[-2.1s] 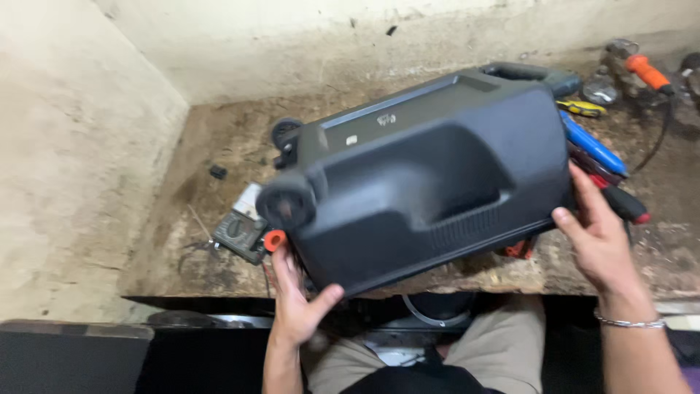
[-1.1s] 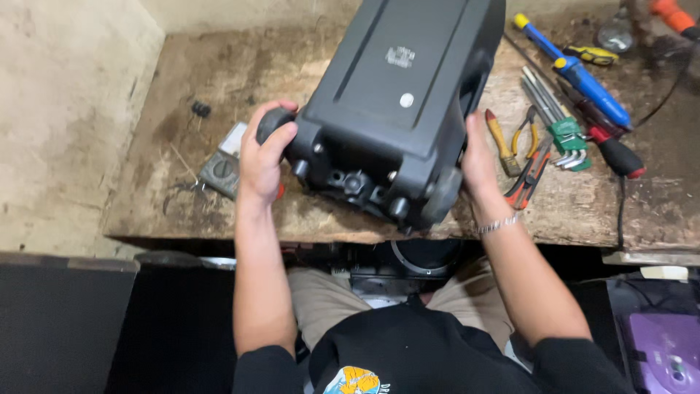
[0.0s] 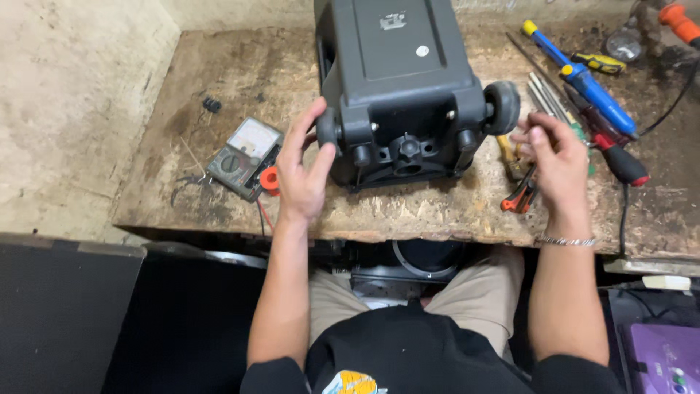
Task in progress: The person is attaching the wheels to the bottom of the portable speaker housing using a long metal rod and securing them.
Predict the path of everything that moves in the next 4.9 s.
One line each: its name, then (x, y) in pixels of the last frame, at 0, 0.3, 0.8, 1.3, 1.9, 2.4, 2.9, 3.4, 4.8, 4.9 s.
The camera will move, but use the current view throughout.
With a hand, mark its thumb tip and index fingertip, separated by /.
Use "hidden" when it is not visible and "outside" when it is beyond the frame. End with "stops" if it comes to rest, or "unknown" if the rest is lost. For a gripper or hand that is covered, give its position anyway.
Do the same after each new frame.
black portable speaker housing: (398, 79) (398, 79) (393, 75) (376, 64) stops
gray plastic wheel: (501, 107) (500, 110) (498, 107) (457, 108) stops
left hand: (330, 146)/(322, 108) (422, 135)/(425, 126) (450, 118)/(448, 111) (409, 112)/(407, 107) (412, 112)/(411, 107) (411, 111)/(411, 106) (412, 112)/(412, 105) (413, 112)/(412, 105) (418, 109)/(417, 105) (419, 108)/(419, 104)
right hand: (534, 130)/(532, 118) (527, 108)/(516, 80) (496, 101)/(495, 75) (471, 110)/(488, 71) (479, 116)/(495, 70) (519, 105)/(500, 108) (472, 108)/(465, 112) (474, 106)/(466, 114) (468, 114)/(473, 103) (492, 106)/(495, 95)

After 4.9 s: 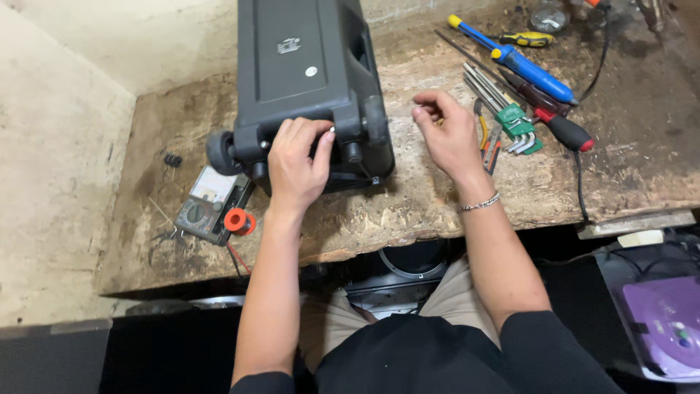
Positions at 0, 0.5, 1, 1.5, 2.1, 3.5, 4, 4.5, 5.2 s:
yellow and black screwdriver: (525, 38) (525, 38) (525, 38) (525, 38) (525, 38) (529, 36) (478, 112) (469, 115) (466, 97)
right hand: (415, 110)/(415, 99) (440, 145)/(445, 131) (392, 121)/(391, 110) (442, 144)/(450, 124) (454, 148)/(454, 131) (530, 39)/(544, 23) (515, 103)/(517, 92) (507, 99)/(493, 102) (473, 105)/(475, 86)

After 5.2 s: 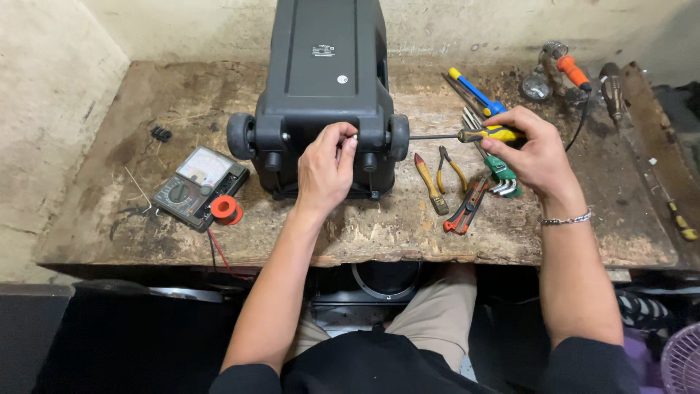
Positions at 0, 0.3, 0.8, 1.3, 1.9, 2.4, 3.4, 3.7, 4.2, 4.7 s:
yellow and black screwdriver: (476, 135) (470, 140) (469, 141) (465, 159) (523, 153) (507, 200) (464, 172) (462, 164) (463, 153) (463, 151)
dark red long-nose pliers: (517, 147) (517, 147) (517, 147) (517, 147) (511, 143) (435, 188) (314, 114) (313, 110) (319, 77) (335, 71)
left hand: (352, 143)/(353, 135) (354, 141)/(355, 136) (352, 139)/(354, 138) (350, 138)/(352, 137) (335, 168)/(329, 151) (447, 232)/(466, 220) (305, 100)/(326, 79) (305, 93)/(329, 72) (326, 59)/(342, 35) (351, 60)/(354, 58)
right hand: (482, 143)/(486, 127) (492, 127)/(486, 126) (516, 117)/(491, 133) (494, 159)/(488, 150) (513, 160)/(533, 152) (473, 214)/(470, 206) (470, 180)/(468, 166) (472, 167)/(464, 160) (470, 163)/(465, 144) (470, 162)/(464, 144)

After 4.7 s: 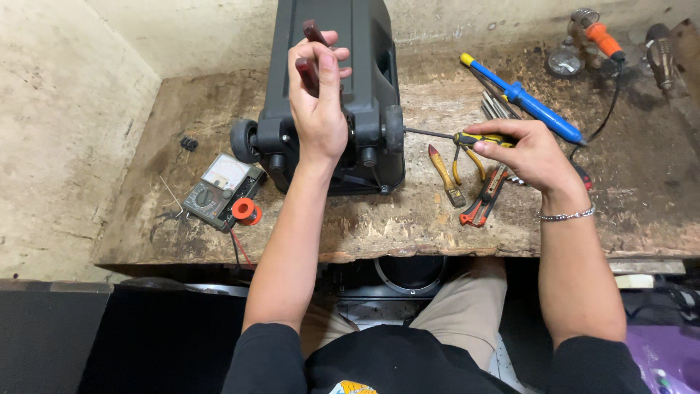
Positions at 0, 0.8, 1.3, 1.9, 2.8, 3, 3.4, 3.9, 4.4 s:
yellow and black screwdriver: (467, 139) (466, 130) (468, 129) (465, 132) (466, 125) (472, 150) (470, 126) (469, 132) (468, 125)
dark red long-nose pliers: (317, 71) (325, 55) (324, 51) (329, 53) (332, 50) (330, 57) (329, 46) (331, 49) (339, 49)
left hand: (325, 59)/(332, 57) (349, 60)/(338, 27) (350, 61)/(338, 27) (356, 64)/(346, 28) (355, 64)/(348, 29) (356, 64)/(345, 31) (356, 61)/(345, 28) (356, 63)/(347, 29) (364, 63)/(355, 26)
right hand: (474, 149)/(468, 131) (464, 140)/(478, 124) (459, 142)/(471, 123) (470, 137)/(469, 128) (457, 137)/(477, 115) (480, 136)/(467, 148) (466, 139)/(471, 114) (466, 143)/(469, 126) (471, 137)/(470, 112)

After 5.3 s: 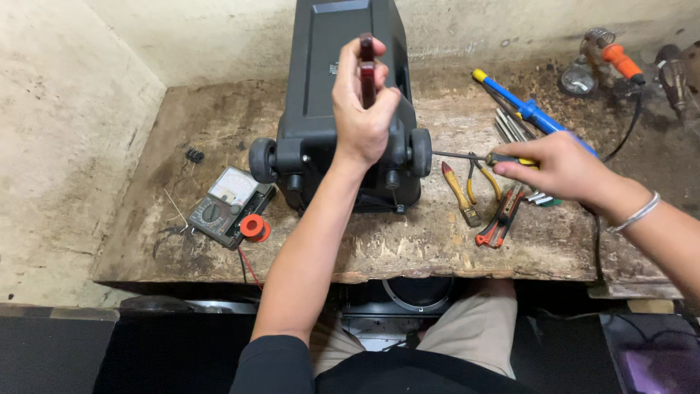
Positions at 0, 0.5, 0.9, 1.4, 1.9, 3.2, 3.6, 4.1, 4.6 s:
yellow and black screwdriver: (494, 160) (495, 162) (499, 164) (502, 163) (495, 161) (497, 152) (494, 152) (481, 155) (469, 161)
dark red long-nose pliers: (367, 77) (374, 75) (369, 70) (376, 71) (364, 71) (358, 69) stops
left hand: (392, 90)/(384, 54) (399, 88)/(393, 52) (396, 86)/(391, 51) (396, 91)/(392, 55) (380, 99)/(365, 27) (374, 85)/(370, 40) (375, 84)/(369, 40) (372, 82)/(366, 42) (373, 85)/(366, 46)
right hand: (501, 172)/(497, 156) (497, 174)/(498, 168) (507, 153)/(480, 167) (522, 149)/(499, 158) (505, 166)/(517, 184) (498, 155)/(508, 144) (492, 164)/(509, 148) (493, 149)/(477, 148) (466, 147)/(480, 160)

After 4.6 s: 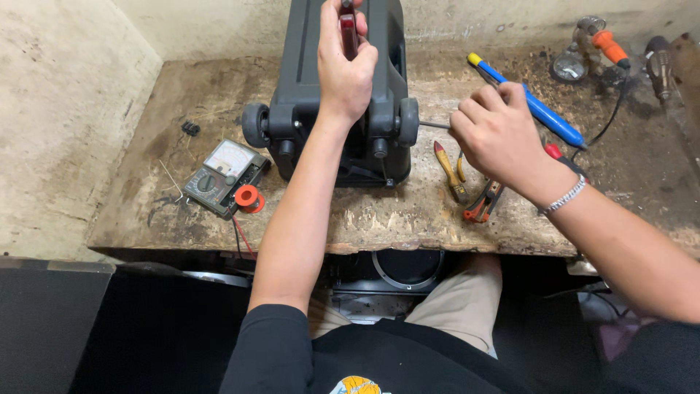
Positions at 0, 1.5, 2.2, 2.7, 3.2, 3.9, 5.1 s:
gray plastic wheel: (408, 121) (408, 121) (408, 121) (411, 124) (463, 127) (375, 187) (338, 199)
long metal axle bolt: hidden hidden hidden hidden (431, 127) (389, 185) (354, 208)
yellow and black screwdriver: (457, 128) (484, 135) (465, 130) (481, 142) stops
dark red long-nose pliers: (349, 33) (332, 30) (317, 44) (311, 42) (311, 42) (311, 42) hidden
left hand: (368, 49)/(362, 8) outside (289, 10)/outside (367, 132)/(365, 121) (381, 157)/(381, 140) (350, 184)/(353, 189) (334, 208)/(324, 198)
right hand: (455, 114)/(468, 127) (442, 137)/(453, 134) (457, 134)/(467, 131) (402, 153)/(421, 99) (454, 141)/(473, 115) (395, 187)/(386, 187) (367, 216)/(367, 213)

